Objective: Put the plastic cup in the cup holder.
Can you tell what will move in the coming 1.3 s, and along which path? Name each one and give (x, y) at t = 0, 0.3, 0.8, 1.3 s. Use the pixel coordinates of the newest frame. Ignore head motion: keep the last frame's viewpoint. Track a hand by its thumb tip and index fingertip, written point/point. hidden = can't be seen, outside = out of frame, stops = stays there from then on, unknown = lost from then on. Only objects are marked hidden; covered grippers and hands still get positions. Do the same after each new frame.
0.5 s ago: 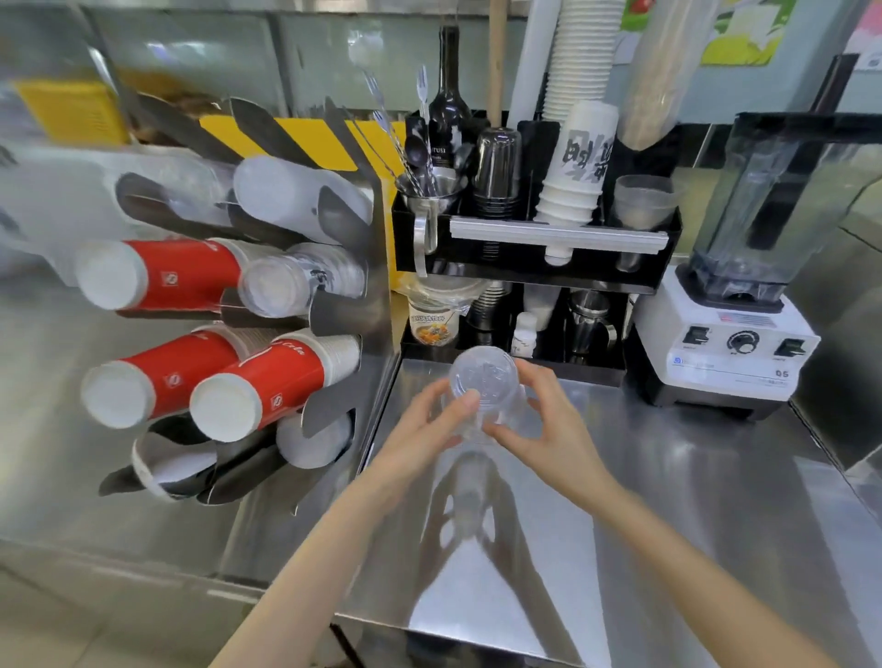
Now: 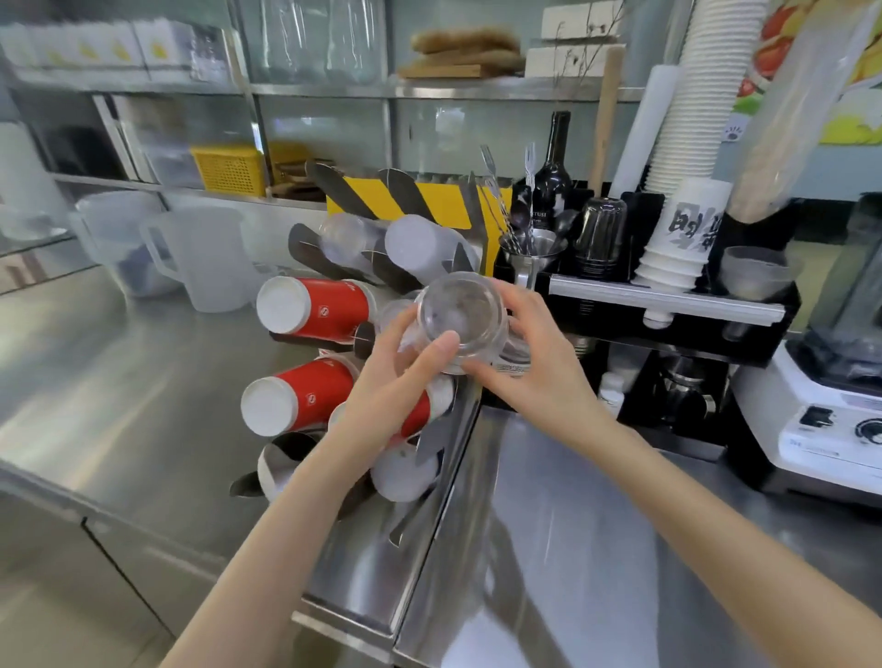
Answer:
clear plastic cup: (463, 321) (385, 311) (403, 308) (403, 322)
left hand: (450, 333)/(438, 300) (378, 318)/(366, 293) (399, 319)/(386, 290) (402, 328)/(391, 295)
right hand: (452, 356)/(469, 279) (385, 345)/(404, 274) (399, 337)/(418, 274) (411, 348)/(414, 293)

